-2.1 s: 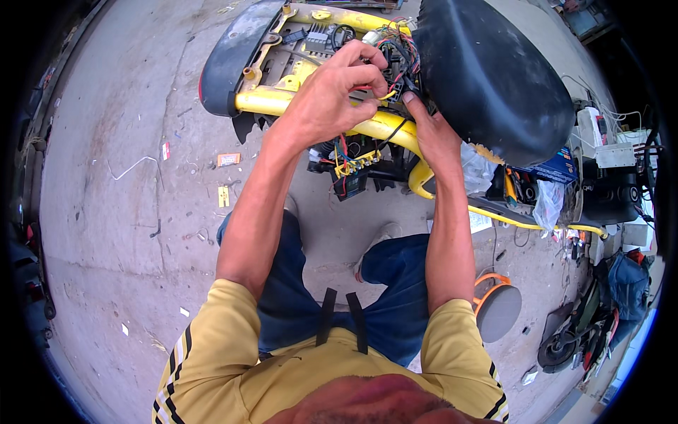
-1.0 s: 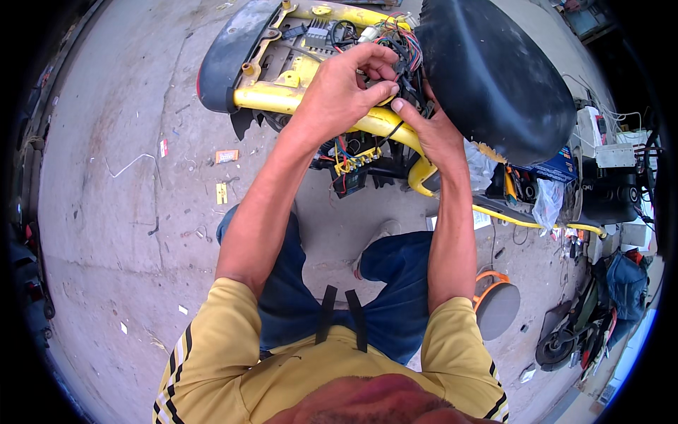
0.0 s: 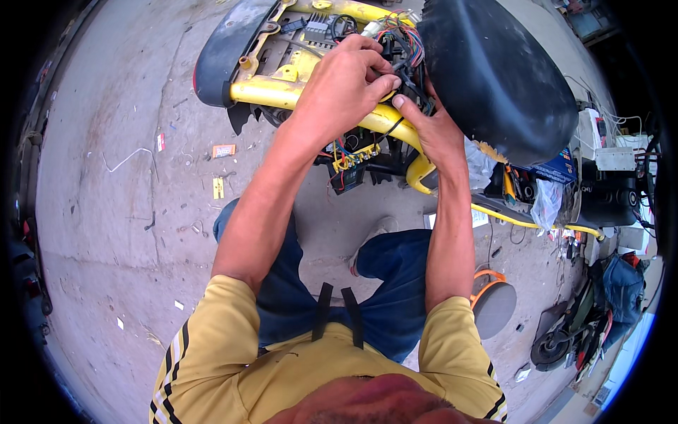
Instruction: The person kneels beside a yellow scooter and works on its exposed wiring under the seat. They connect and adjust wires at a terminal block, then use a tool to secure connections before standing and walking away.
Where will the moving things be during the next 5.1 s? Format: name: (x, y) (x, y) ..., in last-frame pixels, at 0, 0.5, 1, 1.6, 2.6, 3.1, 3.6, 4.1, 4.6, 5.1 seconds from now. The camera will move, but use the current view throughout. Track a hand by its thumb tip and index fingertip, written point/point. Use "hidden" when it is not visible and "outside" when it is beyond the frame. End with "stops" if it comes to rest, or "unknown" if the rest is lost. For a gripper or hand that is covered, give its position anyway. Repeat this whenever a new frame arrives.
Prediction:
left hand: (390, 80)/(386, 72) (380, 77)/(376, 75) (374, 77)/(371, 75) (382, 78)/(377, 76) (380, 85)/(382, 81) (378, 80)/(377, 77) (378, 72)/(376, 66) stops

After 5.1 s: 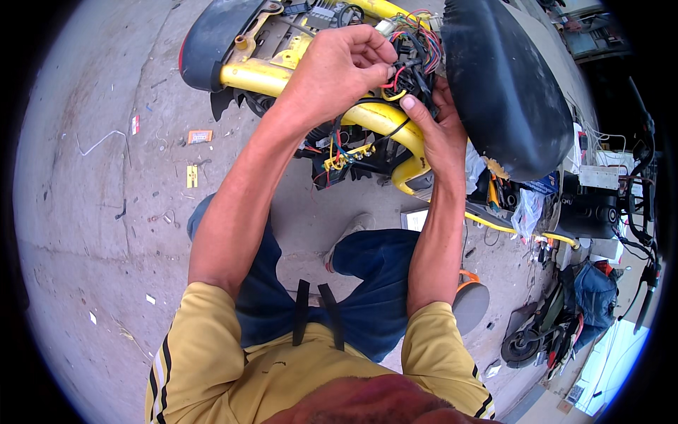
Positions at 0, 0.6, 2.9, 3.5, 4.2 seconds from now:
wire bundle with black terminal block: (407, 74) (406, 74) (408, 72) (363, 46) (359, 53)
left hand: (389, 71)/(389, 62) (389, 73)/(391, 60) (388, 71)/(392, 59) (361, 52)/(355, 39) (358, 53)/(359, 44)
right hand: (402, 99)/(419, 73) (399, 99)/(422, 75) (405, 95)/(420, 77) (378, 85)/(392, 72) (517, 186)/(521, 184)

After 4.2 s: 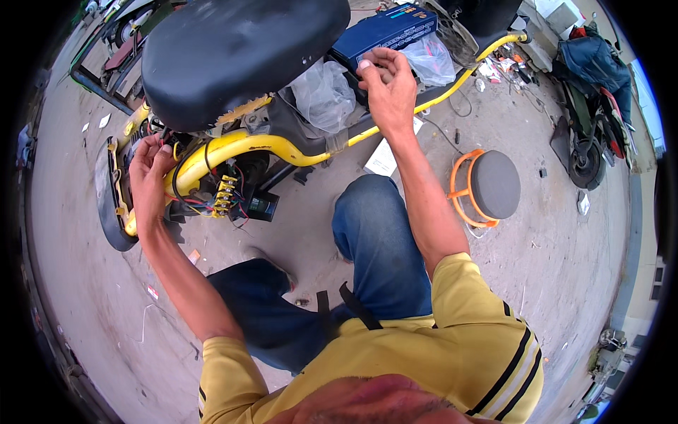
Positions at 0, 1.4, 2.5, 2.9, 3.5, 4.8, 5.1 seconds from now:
blue box: (386, 33) (325, 91) (323, 106) stops
clear plastic bag: (429, 59) (429, 59) (419, 29) (431, 26) stops
orange-handled pliers: (363, 73) (363, 73) (363, 73) (357, 68) (378, 39) (366, 70) (369, 54)
dark cordless drill: hidden (392, 51) (392, 51) (384, 42) (439, 40) hidden (424, 43)
right hand: (360, 64)/(373, 55) (343, 78)/(346, 59) (421, 55)/(419, 43) (369, 73)/(374, 66) (392, 47)/(396, 44) (392, 72)/(386, 71) (398, 61)/(390, 59)

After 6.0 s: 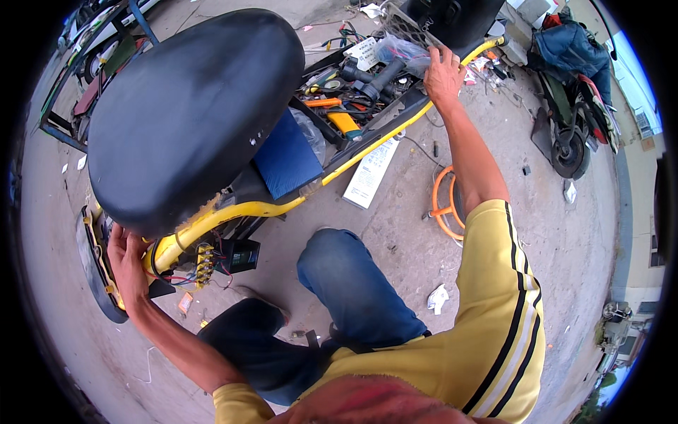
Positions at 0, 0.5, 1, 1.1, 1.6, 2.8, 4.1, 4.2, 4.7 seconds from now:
clear plastic bag: (407, 53) (413, 56) (417, 62) (418, 62) (409, 43) (354, 98) stops
black-handled screwdriver: hidden hidden hidden hidden hidden (328, 244) (183, 238) (182, 238) (187, 233)
left hand: (133, 223)/(133, 210) (131, 225)/(134, 216) (131, 230)/(134, 223) (132, 228)/(134, 221) (133, 226)/(133, 213) (145, 214)/(149, 210) stops
right hand: (425, 69)/(429, 52) (411, 74)/(405, 67) (408, 78)/(400, 72) (410, 77)/(404, 72) (416, 67)/(418, 59) (323, 264)/(316, 216) (200, 254)/(182, 233) (198, 252)/(181, 233) (200, 246)/(180, 228)

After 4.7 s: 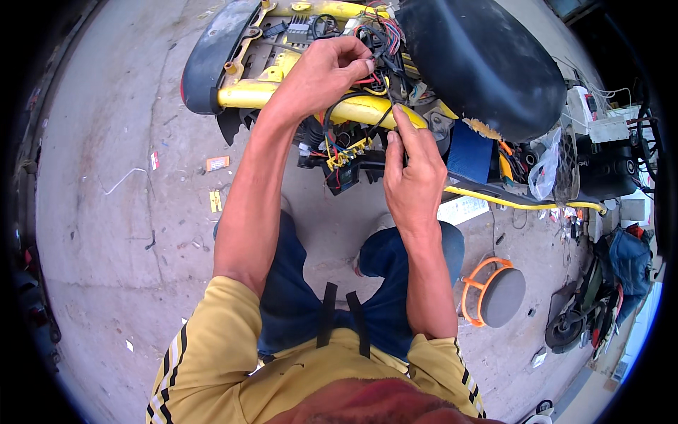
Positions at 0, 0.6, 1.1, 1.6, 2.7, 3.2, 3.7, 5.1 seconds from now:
left hand: (369, 65)/(364, 68) (368, 66)/(365, 66) (366, 65)/(363, 69) (368, 63)/(359, 68) (369, 64)/(363, 67) (365, 66)/(361, 67) (366, 65)/(363, 65) (357, 78)/(348, 79)
right hand: (392, 138)/(397, 109) (397, 138)/(400, 109) (392, 140)/(396, 113) (386, 135)/(392, 110) (395, 134)/(395, 112) (404, 128)/(404, 107) (391, 138)/(393, 114) (402, 143)/(400, 115)

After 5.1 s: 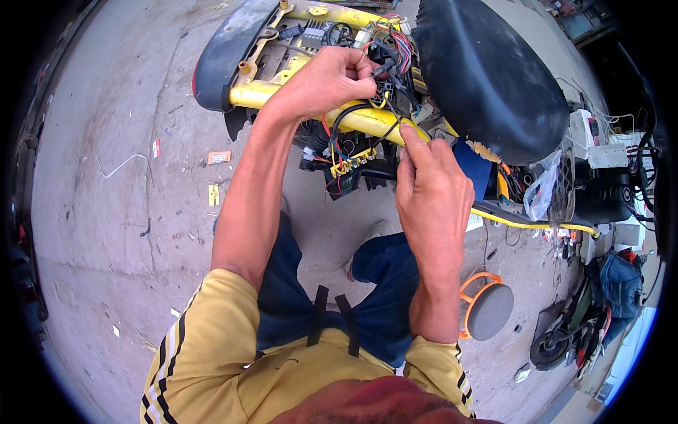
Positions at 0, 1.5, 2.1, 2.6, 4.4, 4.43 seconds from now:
left hand: (369, 88)/(360, 88) (376, 80)/(370, 85) (377, 76)/(369, 84) (375, 75)/(369, 82) (367, 78)/(363, 79) (367, 78)/(363, 79)
right hand: (407, 157)/(408, 130) (386, 154)/(397, 124) (392, 152)/(395, 125) (396, 160)/(400, 131) (395, 139)/(397, 118) (395, 139)/(396, 117)

